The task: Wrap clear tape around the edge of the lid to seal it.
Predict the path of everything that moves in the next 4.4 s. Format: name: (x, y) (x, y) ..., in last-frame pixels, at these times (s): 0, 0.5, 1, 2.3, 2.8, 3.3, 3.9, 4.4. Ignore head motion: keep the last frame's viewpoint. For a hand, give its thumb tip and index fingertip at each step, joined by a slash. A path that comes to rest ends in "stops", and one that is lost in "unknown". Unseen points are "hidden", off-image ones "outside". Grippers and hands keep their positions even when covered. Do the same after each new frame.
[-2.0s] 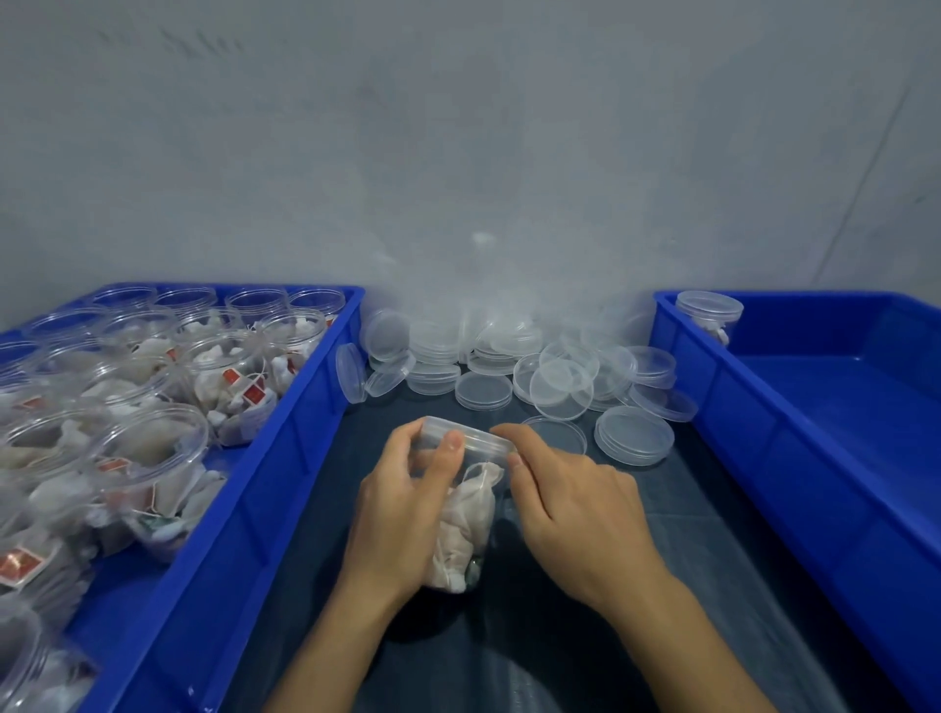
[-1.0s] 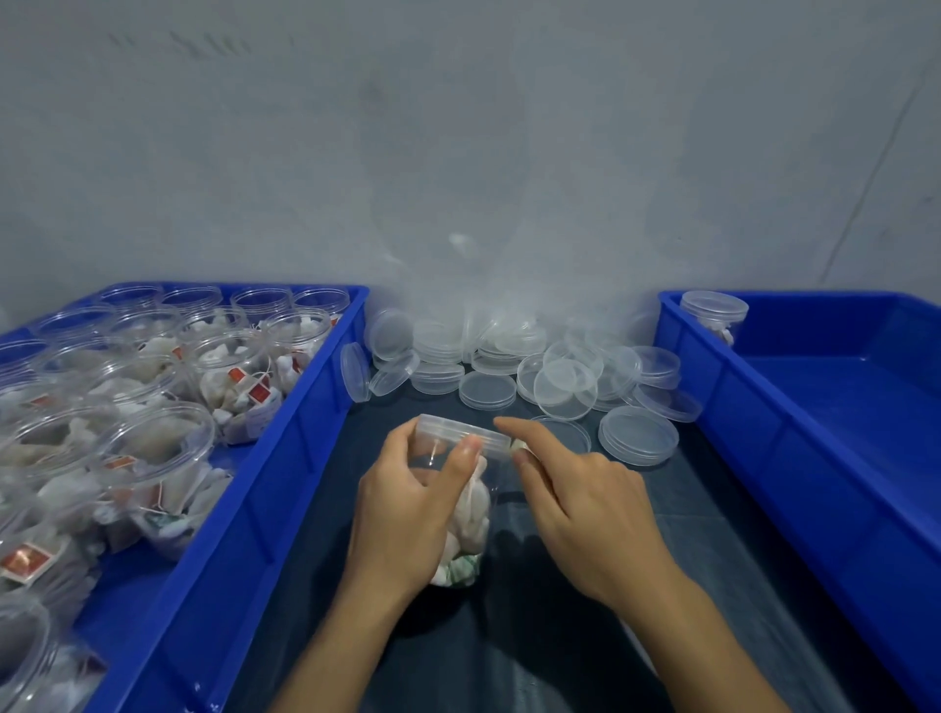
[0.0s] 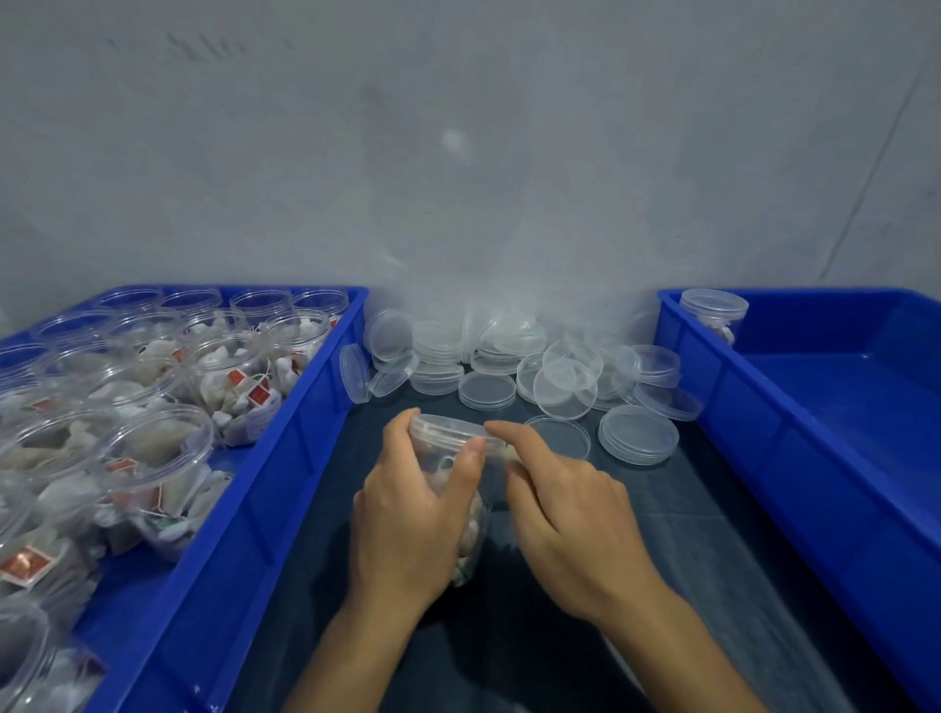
roll of clear tape: (513, 456) (524, 449) (544, 465) (540, 465) (533, 456) (549, 461) (546, 466) (539, 456)
left hand: (476, 440)/(432, 410) (461, 437)/(434, 420) (491, 450)/(434, 419) (497, 469)/(430, 416) (493, 452)/(432, 410) (473, 445)/(442, 424) (483, 444)/(434, 425) (474, 443)/(435, 418)
right hand: (515, 466)/(486, 426) (517, 449)/(497, 417) (514, 454)/(497, 424) (517, 468)/(501, 432) (529, 462)/(498, 418) (528, 455)/(508, 422) (518, 456)/(502, 427) (526, 449)/(505, 413)

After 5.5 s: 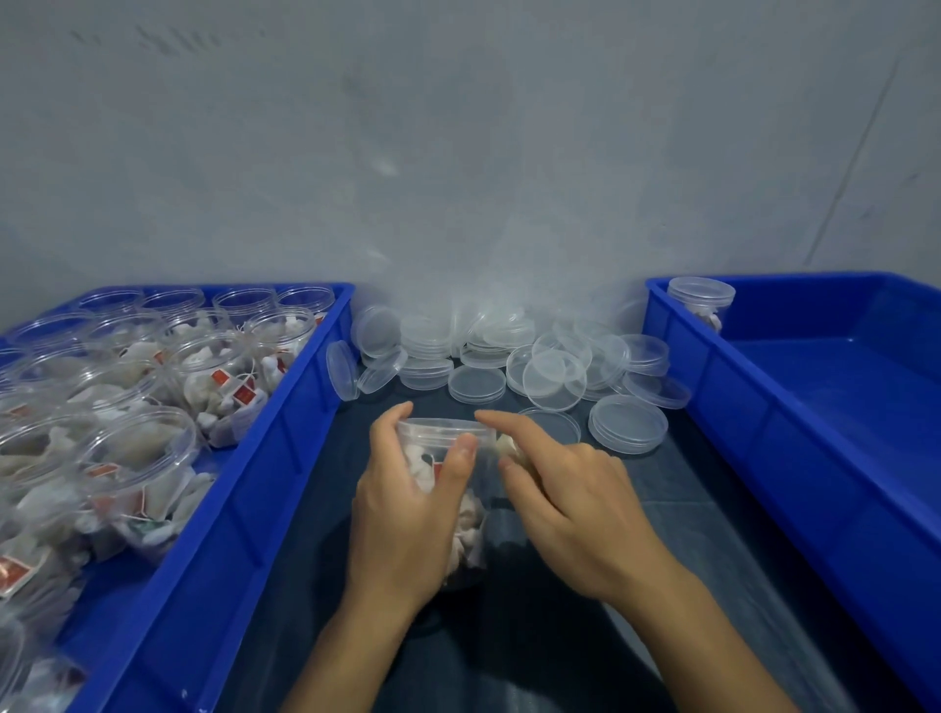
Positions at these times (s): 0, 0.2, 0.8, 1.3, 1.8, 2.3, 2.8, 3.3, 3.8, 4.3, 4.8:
clear lidded cup of tea bags: (448, 504) (448, 508) (453, 513) (449, 504) (448, 511) (452, 510) (442, 503) (443, 510) (448, 509) (433, 493) (432, 492)
roll of clear tape: (513, 448) (523, 447) (541, 463) (513, 450) (516, 451) (519, 452) (511, 450) (521, 457) (511, 451) (507, 454) (503, 458)
left hand: (466, 442)/(416, 402) (454, 438)/(423, 410) (462, 444)/(432, 412) (451, 436)/(414, 403) (431, 432)/(426, 413) (453, 436)/(417, 404) (458, 430)/(416, 402) (436, 429)/(429, 413) (480, 444)/(412, 398) (486, 456)/(401, 396) (493, 464)/(408, 412)
right hand: (506, 457)/(476, 411) (509, 444)/(490, 409) (507, 449)/(493, 423) (516, 455)/(483, 420) (512, 448)/(487, 411) (504, 450)/(487, 426) (513, 452)/(484, 414) (505, 448)/(486, 424) (498, 451)/(487, 441) (492, 464)/(512, 495) (494, 462)/(529, 503)

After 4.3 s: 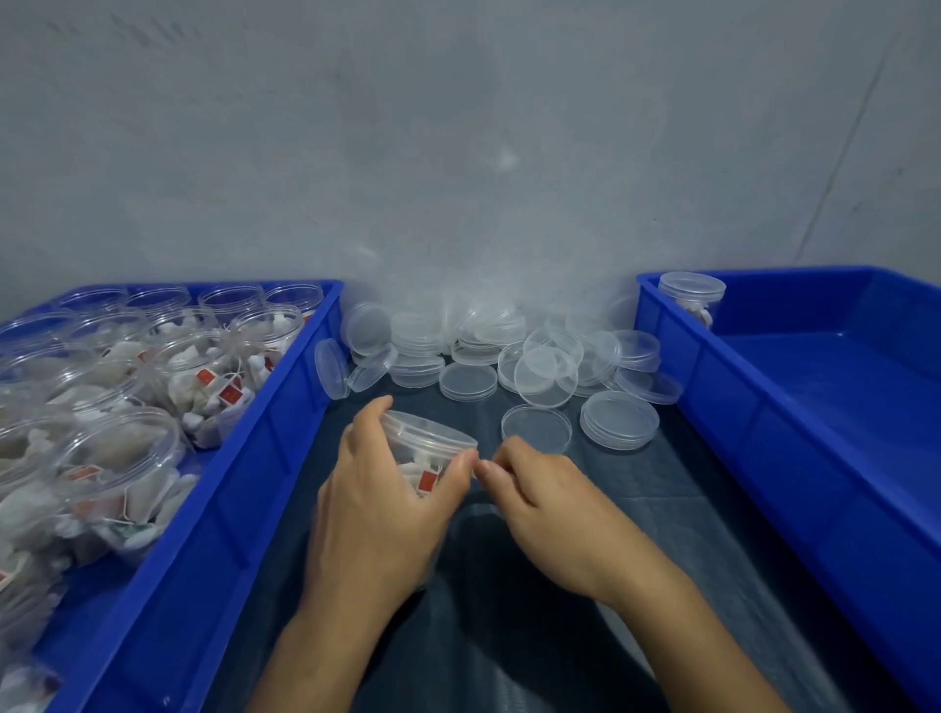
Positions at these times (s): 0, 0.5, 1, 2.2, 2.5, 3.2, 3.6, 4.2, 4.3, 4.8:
clear lidded cup of tea bags: (421, 492) (420, 491) (413, 497) (404, 528) (433, 535) (453, 520) stops
roll of clear tape: (494, 453) (491, 456) (487, 460) (498, 471) (525, 451) (527, 508) stops
left hand: (474, 455)/(389, 394) (481, 462)/(396, 411) (480, 464)/(396, 413) (410, 449)/(444, 469) (436, 462)/(487, 481) (445, 447)/(448, 436) stops
right hand: (481, 462)/(502, 493) (483, 460)/(519, 501) (484, 458)/(521, 499) (506, 454)/(549, 487) (526, 453)/(563, 488) (515, 419)/(493, 386) (468, 451)/(459, 405) (473, 453)/(463, 401) (483, 454)/(463, 401) (490, 451)/(462, 405)

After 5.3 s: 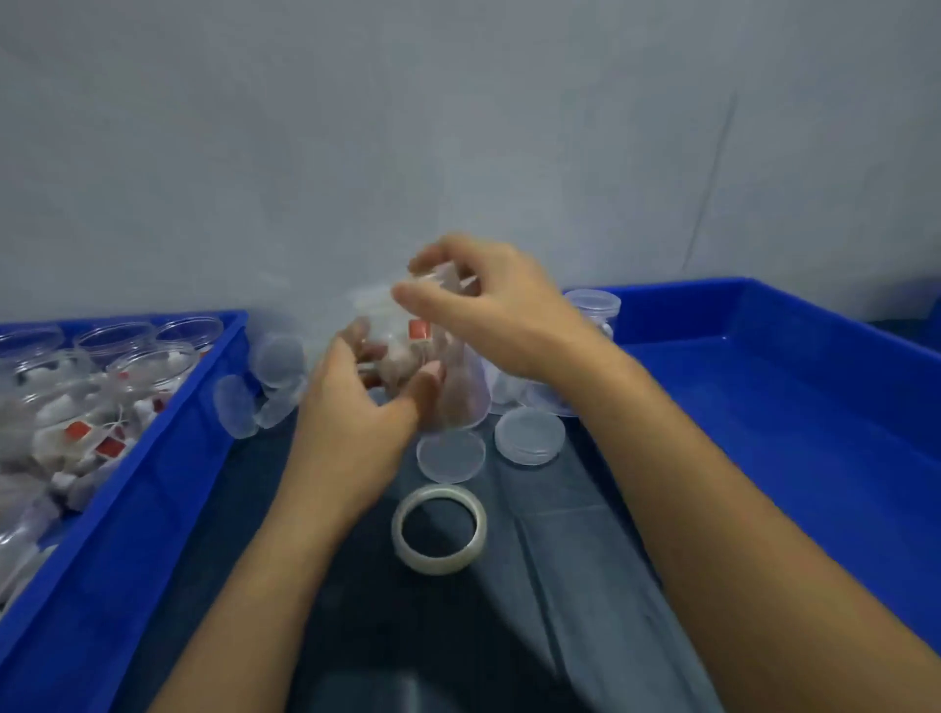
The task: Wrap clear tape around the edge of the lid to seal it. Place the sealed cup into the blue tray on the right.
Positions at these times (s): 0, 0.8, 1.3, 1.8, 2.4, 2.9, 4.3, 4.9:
clear lidded cup of tea bags: (438, 353) (629, 319) (622, 346) (596, 339) stops
clear cup of tea bags: outside outside outside outside outside outside (327, 447) (333, 443)
left hand: (437, 357)/(380, 313) (631, 337)/(602, 325) (619, 337)/(590, 319) (384, 462)/(374, 453) (237, 519)/(248, 497) outside (351, 464)/(287, 402) (364, 470)/(280, 406)
right hand: (404, 287)/(410, 275) (619, 288)/(630, 278) (609, 323)/(620, 313) (408, 454)/(401, 447) (256, 453)/(269, 462) (8, 502)/(27, 528) (398, 413)/(400, 397) (403, 440)/(412, 441)

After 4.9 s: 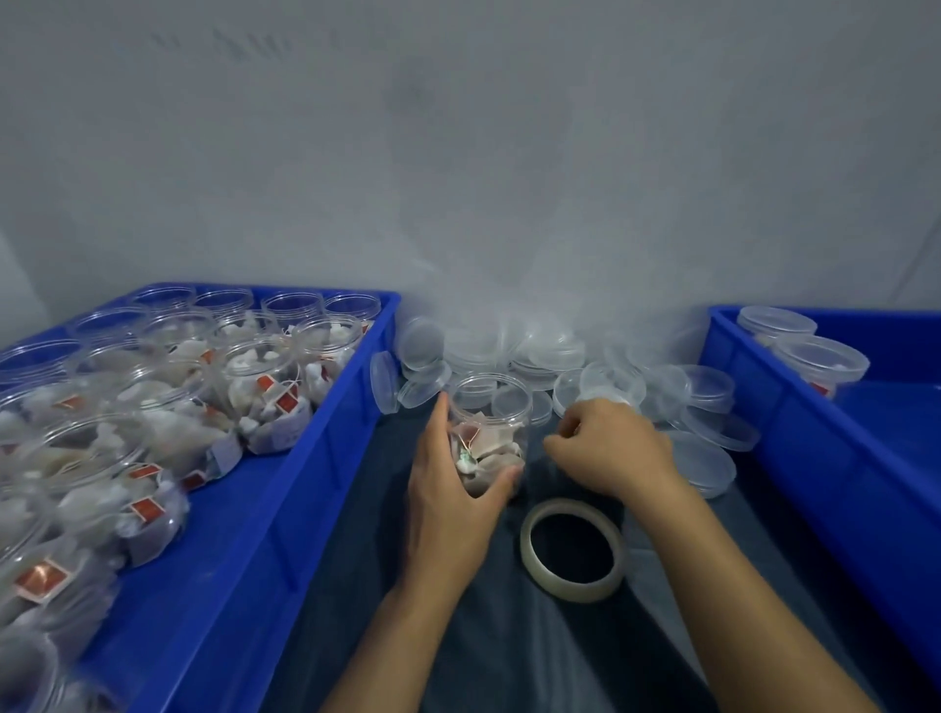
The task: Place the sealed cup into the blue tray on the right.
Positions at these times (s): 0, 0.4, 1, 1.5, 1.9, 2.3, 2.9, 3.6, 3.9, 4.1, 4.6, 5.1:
clear cup of tea bags: (490, 435) (513, 441) (533, 452) (521, 450) (517, 448) (516, 450) (518, 451) (533, 461) (535, 460) (528, 457) (534, 461) (526, 457)
clear round plastic lid: hidden (602, 396) (549, 411) (532, 402) (534, 396) (529, 399) (539, 400) (567, 422) (568, 419) (552, 413) (568, 425) (551, 415)
left hand: (517, 469)/(444, 389) (544, 481)/(476, 390) (552, 497)/(503, 396) (547, 482)/(481, 390) (536, 476)/(476, 395) (531, 477)/(477, 400) (535, 474)/(482, 403) (549, 504)/(522, 418) (553, 500)/(522, 412) (547, 496)/(511, 409) (546, 506)/(516, 414) (545, 495)/(507, 407)
right hand: (554, 444)/(562, 447) (588, 304)/(582, 331) (544, 358)/(537, 376) (520, 372)/(510, 383) (534, 361)/(506, 373) (528, 370)/(485, 374) (536, 378)/(494, 370) (547, 398)/(534, 389) (556, 380)/(541, 393) (550, 424)/(526, 369) (547, 359)/(544, 412) (567, 439)/(518, 370)

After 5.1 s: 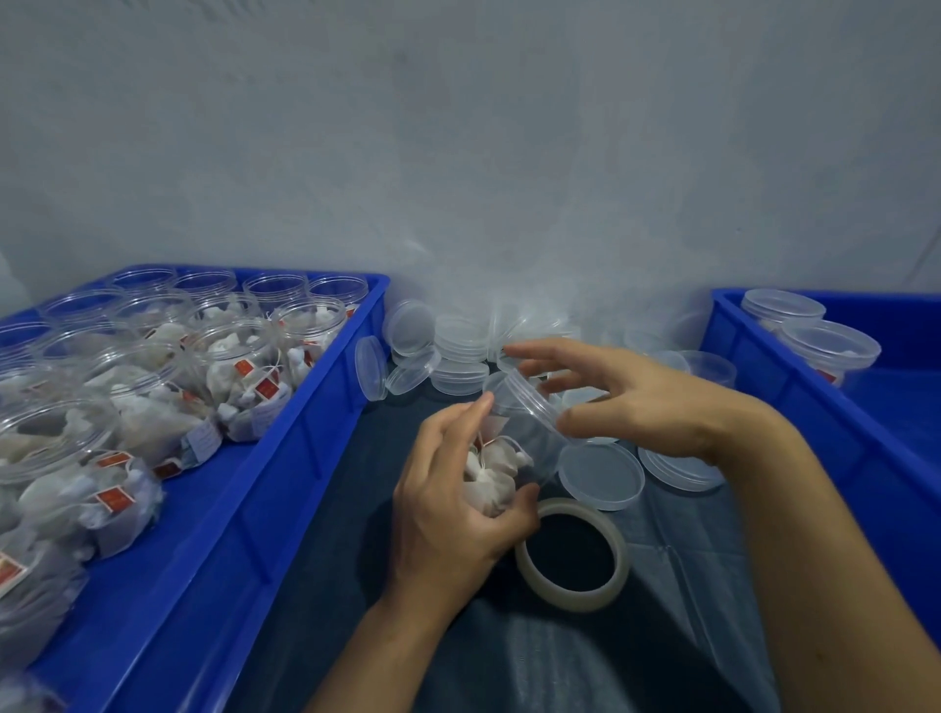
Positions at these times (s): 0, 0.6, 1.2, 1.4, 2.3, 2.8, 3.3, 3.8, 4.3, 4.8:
roll of clear tape: (572, 554) (572, 554) (572, 554) (572, 554) (563, 550) (578, 469) (591, 456) stops
clear cup of tea bags: (510, 447) (505, 442) (501, 444) (499, 441) (473, 431) stops
clear round plastic lid: (537, 403) (528, 393) (518, 390) (514, 390) (473, 390) stops
left hand: (529, 488)/(491, 394) (529, 470)/(480, 393) (543, 473)/(465, 394) (536, 473)/(459, 394) (504, 459)/(440, 407) (540, 472)/(535, 456) (538, 466)/(543, 443) (534, 469)/(537, 466) (548, 474)/(542, 448) (538, 469)/(543, 470)
right hand: (554, 428)/(502, 354) (532, 418)/(494, 347) (508, 415)/(497, 328) (498, 409)/(488, 322) (527, 603)/(557, 567) (565, 508)/(580, 507) (567, 500)/(584, 494) (567, 507)/(581, 501) (576, 492)/(586, 488) (570, 495)/(580, 488)

